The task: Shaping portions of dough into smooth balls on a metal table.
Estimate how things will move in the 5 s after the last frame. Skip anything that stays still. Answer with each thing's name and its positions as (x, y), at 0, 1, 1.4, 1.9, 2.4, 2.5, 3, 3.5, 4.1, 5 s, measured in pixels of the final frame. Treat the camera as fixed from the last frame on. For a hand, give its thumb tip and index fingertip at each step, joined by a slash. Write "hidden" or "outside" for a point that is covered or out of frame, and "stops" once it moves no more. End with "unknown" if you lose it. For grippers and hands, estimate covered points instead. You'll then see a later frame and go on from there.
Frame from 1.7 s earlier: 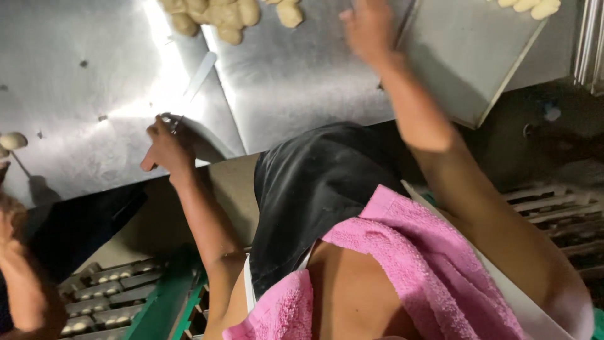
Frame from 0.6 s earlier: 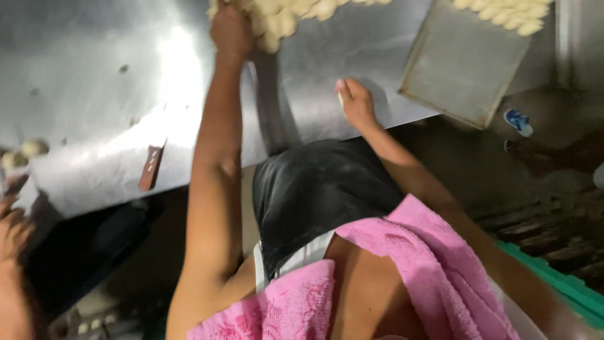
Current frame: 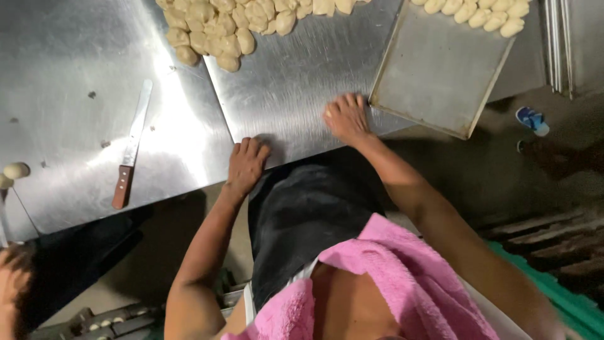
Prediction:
long round-tipped knife with wooden handle: (133, 144) (133, 144) (133, 144) (133, 144) (133, 144) (133, 144) (133, 144) (133, 144) (133, 144) (152, 162)
small pale dough ball: (328, 112) hidden hidden hidden hidden hidden hidden hidden (309, 114) (330, 105)
small pale dough ball: hidden hidden hidden hidden hidden hidden hidden hidden (273, 140) (288, 123)
left hand: (261, 151)/(262, 144) (255, 112)/(251, 99) (254, 155)/(251, 142) (276, 120)/(276, 109) (255, 107)/(254, 98) (268, 107)/(267, 97) (242, 106)/(239, 94) (246, 131)/(243, 120) (270, 148)/(276, 130) (152, 184)/(141, 172)
right hand: (322, 112)/(325, 105) (276, 82)/(280, 73) (315, 123)/(313, 117) (281, 94)/(277, 88) (289, 77)/(291, 70) (281, 80)/(279, 73) (302, 70)/(306, 59) (317, 95)/(314, 88) (308, 119)/(300, 106) (280, 128)/(288, 115)

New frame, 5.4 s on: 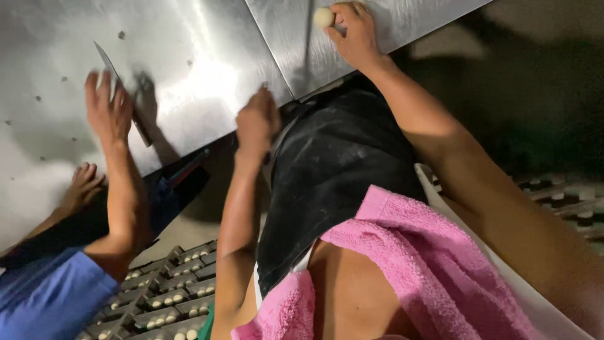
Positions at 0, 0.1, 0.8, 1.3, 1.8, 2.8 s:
long round-tipped knife with wooden handle: (278, 68) (313, 61) (359, 52) (346, 81) (426, 39) (371, 92)
small pale dough ball: (374, 1) (374, 1) (374, 1) (374, 1) (358, 15) (354, 13)
small pale dough ball: (324, 17) (325, 19) (330, 22) (326, 24) (312, 39) (312, 39)
left hand: (268, 101)/(264, 87) (298, 92)/(294, 78) (304, 113)/(303, 100) (307, 120)/(305, 113) (349, 71)/(348, 65) (314, 112)/(316, 98)
right hand: (325, 29)/(330, 13) (331, 27)/(334, 18) (334, 32)/(334, 14) (336, 27)/(337, 20) (373, 20)/(374, 12) (363, 21)/(369, 14)

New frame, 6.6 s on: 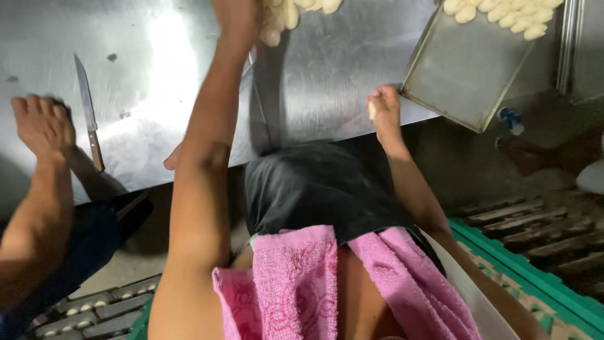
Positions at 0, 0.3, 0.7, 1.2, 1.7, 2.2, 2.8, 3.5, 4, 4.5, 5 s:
small pale dough ball: (372, 110) hidden hidden hidden hidden hidden hidden hidden hidden hidden (333, 63)
right hand: (373, 93)/(376, 90) (347, 96)/(349, 93) (311, 46)/(318, 39) (337, 84)/(342, 81) (323, 74)/(319, 67) (314, 44)/(312, 37) (324, 32)/(325, 22) (337, 27)/(337, 18) (349, 51)/(349, 40) (354, 48)/(353, 37) (338, 70)/(330, 54)

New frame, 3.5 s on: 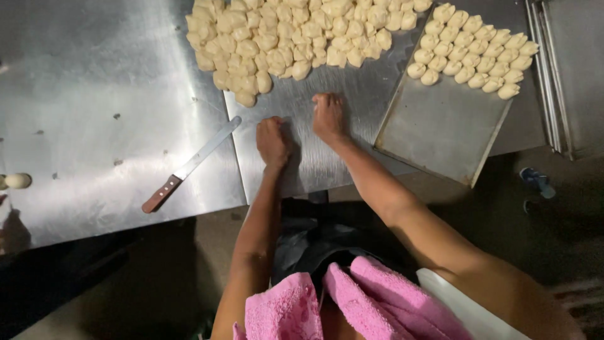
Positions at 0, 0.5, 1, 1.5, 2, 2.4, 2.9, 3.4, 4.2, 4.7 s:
long round-tipped knife with wooden handle: (192, 164) (192, 164) (192, 164) (192, 164) (192, 164) (229, 148) (309, 149) (314, 149) (323, 155) (317, 164)
small pale dough ball: hidden hidden hidden hidden (288, 152) (307, 135) (305, 132) (310, 129) (309, 136) (309, 136)
left hand: (279, 131)/(279, 123) (273, 149)/(271, 141) (267, 162)/(263, 151) (275, 176)/(281, 159) (255, 162)/(245, 145) (207, 172)/(205, 164) (290, 165)/(289, 157) (276, 189)/(279, 175) (292, 185)/(294, 172) (286, 193)/(287, 185)
right hand: (319, 106)/(317, 99) (331, 124)/(329, 116) (335, 122)/(331, 114) (322, 141)/(313, 128) (309, 146)/(316, 124) (303, 139)/(311, 132) (306, 135)/(310, 136) (309, 131)/(308, 132) (329, 142)/(327, 139) unknown

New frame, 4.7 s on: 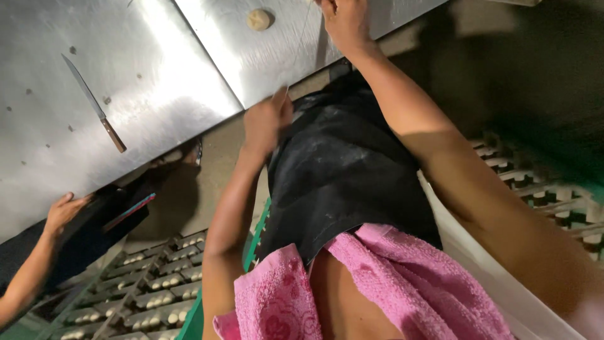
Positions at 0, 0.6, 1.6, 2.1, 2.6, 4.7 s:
long round-tipped knife with wooden handle: (293, 71) (299, 72) (212, 67) (225, 63) outside outside
small pale dough ball: (259, 19) (259, 19) (298, 22) hidden hidden hidden
left hand: (286, 104)/(285, 93) (298, 71)/(298, 57) (215, 97)/(195, 80) (236, 89)/(218, 77) (348, 65)/(335, 47) (206, 38)/(193, 27)

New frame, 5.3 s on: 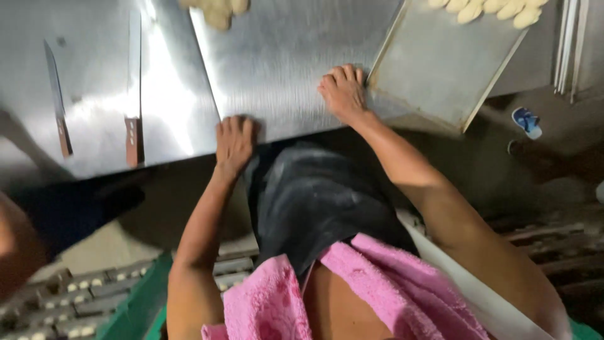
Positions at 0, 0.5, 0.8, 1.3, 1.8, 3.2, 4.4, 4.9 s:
long round-tipped knife with wooden handle: (134, 87) (134, 87) (134, 87) (134, 87) (134, 87) (134, 87) (134, 87) (161, 84)
small pale dough ball: hidden hidden hidden hidden hidden hidden (297, 65) (329, 77)
small pale dough ball: hidden hidden hidden hidden hidden hidden (269, 84) (300, 88)
left hand: (252, 125)/(247, 117) (265, 97)/(265, 87) (238, 123)/(233, 113) (275, 85)/(273, 74) (256, 85)/(254, 76) (247, 62)/(246, 52) (273, 93)/(266, 76) (171, 113)/(151, 99)
right hand: (318, 87)/(323, 81) (272, 76)/(268, 68) (310, 88)/(316, 83) (292, 63)/(283, 54) (293, 34)/(294, 26) (303, 20)/(301, 12) (294, 74)/(295, 54) (295, 95)/(305, 79)

